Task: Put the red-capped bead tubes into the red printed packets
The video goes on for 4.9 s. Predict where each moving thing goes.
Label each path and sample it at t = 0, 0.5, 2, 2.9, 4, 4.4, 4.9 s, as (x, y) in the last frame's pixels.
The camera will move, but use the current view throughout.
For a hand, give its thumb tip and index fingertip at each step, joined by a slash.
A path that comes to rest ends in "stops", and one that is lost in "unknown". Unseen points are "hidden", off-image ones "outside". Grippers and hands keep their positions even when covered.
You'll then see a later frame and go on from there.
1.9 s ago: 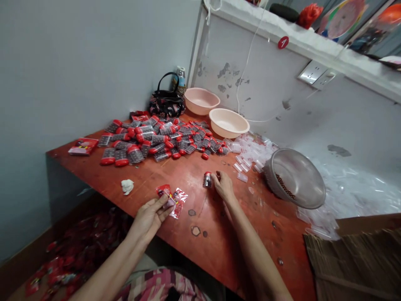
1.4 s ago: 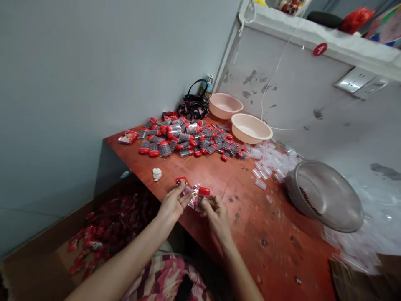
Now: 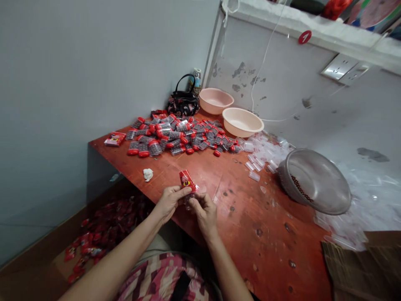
red printed packet: (187, 182) (186, 183) (113, 207) hidden hidden hidden hidden
red printed packet: hidden hidden (189, 192) (193, 194) (176, 187) (185, 189) (190, 186)
red-capped bead tube: hidden hidden hidden hidden (204, 191) (193, 202) (194, 202)
left hand: (191, 189)/(193, 193) (192, 192)/(192, 194) (167, 203)/(168, 194) (190, 193)/(194, 196) (175, 183)/(176, 184) (186, 186)/(185, 188) (193, 194)/(195, 198)
right hand: (194, 200)/(194, 198) (193, 201)/(194, 200) (203, 197)/(203, 201) (194, 193)/(196, 184) (208, 191)/(203, 193) (195, 209)/(193, 204) (196, 209)/(194, 206)

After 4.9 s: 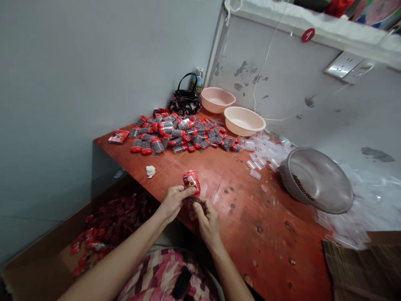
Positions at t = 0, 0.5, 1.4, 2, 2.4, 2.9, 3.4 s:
red printed packet: (191, 182) (191, 181) (187, 185) (188, 186) (185, 190) hidden hidden
red-capped bead tube: (195, 197) (194, 198) (191, 197) (190, 200) (187, 201) hidden hidden
left hand: (194, 189)/(195, 193) (195, 191)/(197, 198) (192, 195)/(191, 197) (193, 195)/(196, 202) (188, 199)/(191, 204) (148, 203)/(158, 198) (188, 190)/(192, 184)
right hand: (197, 204)/(195, 202) (198, 200)/(194, 203) (193, 205)/(192, 202) (194, 204)/(192, 205) (193, 207)/(194, 203) (199, 197)/(200, 200) (203, 195)/(202, 197)

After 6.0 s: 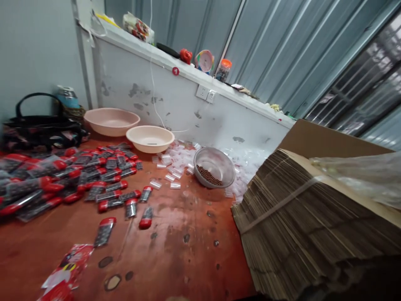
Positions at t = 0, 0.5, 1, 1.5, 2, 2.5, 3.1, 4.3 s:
red printed packet: hidden hidden (85, 283) (87, 300) (65, 295) (78, 268) (89, 265) (81, 274)
red-capped bead tube: (147, 217) (147, 217) (147, 217) (147, 217) (149, 219) (115, 276) (116, 272) (107, 284)

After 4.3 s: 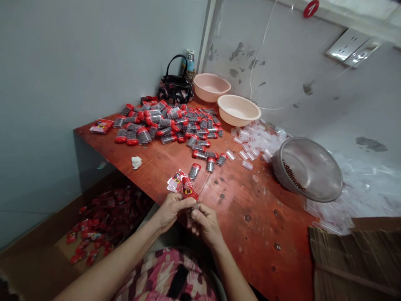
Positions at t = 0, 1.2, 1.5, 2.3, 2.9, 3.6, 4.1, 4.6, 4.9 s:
red printed packet: (189, 190) (190, 189) (187, 189) (156, 192) hidden hidden hidden hidden hidden
red printed packet: hidden hidden hidden (177, 181) (178, 181) (178, 198) (163, 192) (165, 188) (173, 189)
red-capped bead tube: (194, 171) (194, 171) (194, 171) (194, 171) (194, 171) (194, 171) (193, 171) (181, 204) (182, 202)
left hand: (195, 201)/(201, 207) (192, 201)/(196, 205) (190, 198)/(192, 202) (160, 200)/(168, 200) (176, 184)/(181, 178) (178, 198)/(181, 202) (165, 188)/(166, 192) (168, 186)/(169, 190) (175, 188)/(176, 191)
right hand: (193, 210)/(191, 218) (192, 209)/(191, 217) (190, 210)/(190, 217) (184, 205)/(186, 203) (190, 202)/(188, 206) (183, 188)/(185, 183) (192, 173)/(195, 174) (181, 212)/(183, 210) (182, 210)/(184, 209)

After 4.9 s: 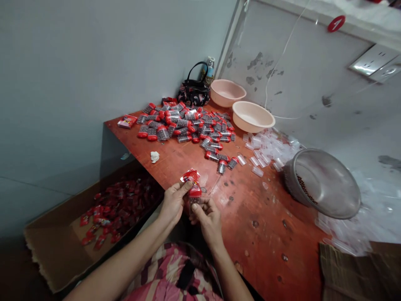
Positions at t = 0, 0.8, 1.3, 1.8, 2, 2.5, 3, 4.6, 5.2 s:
red printed packet: hidden hidden hidden hidden hidden hidden hidden (192, 177) (200, 183)
left hand: (192, 183)/(192, 185) (201, 190)/(202, 190) (200, 190)/(201, 193) (198, 189)/(202, 190) (199, 193)/(202, 200) unknown
right hand: (196, 204)/(197, 203) (200, 202)/(201, 201) (199, 199)/(201, 199) (198, 200)/(200, 199) (199, 200)/(201, 200) (198, 201)/(199, 202) (198, 202)/(199, 202) (202, 195)/(202, 198) (201, 182)/(206, 176)

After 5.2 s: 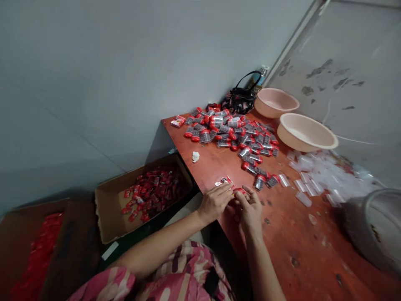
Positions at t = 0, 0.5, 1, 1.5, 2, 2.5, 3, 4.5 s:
red printed packet: (239, 193) (234, 199) (222, 185) (226, 186) (236, 192) (238, 191) (234, 188) hidden
red-capped bead tube: (260, 181) (260, 181) (254, 190) (233, 204) (236, 206) (237, 207) (235, 202) hidden
right hand: (240, 193)/(244, 188) (244, 192)/(244, 190) (253, 191)/(252, 193) (235, 212)/(235, 210) (237, 212)/(237, 209) (240, 211)/(238, 211) (240, 212)/(241, 206) (238, 194)/(239, 186)

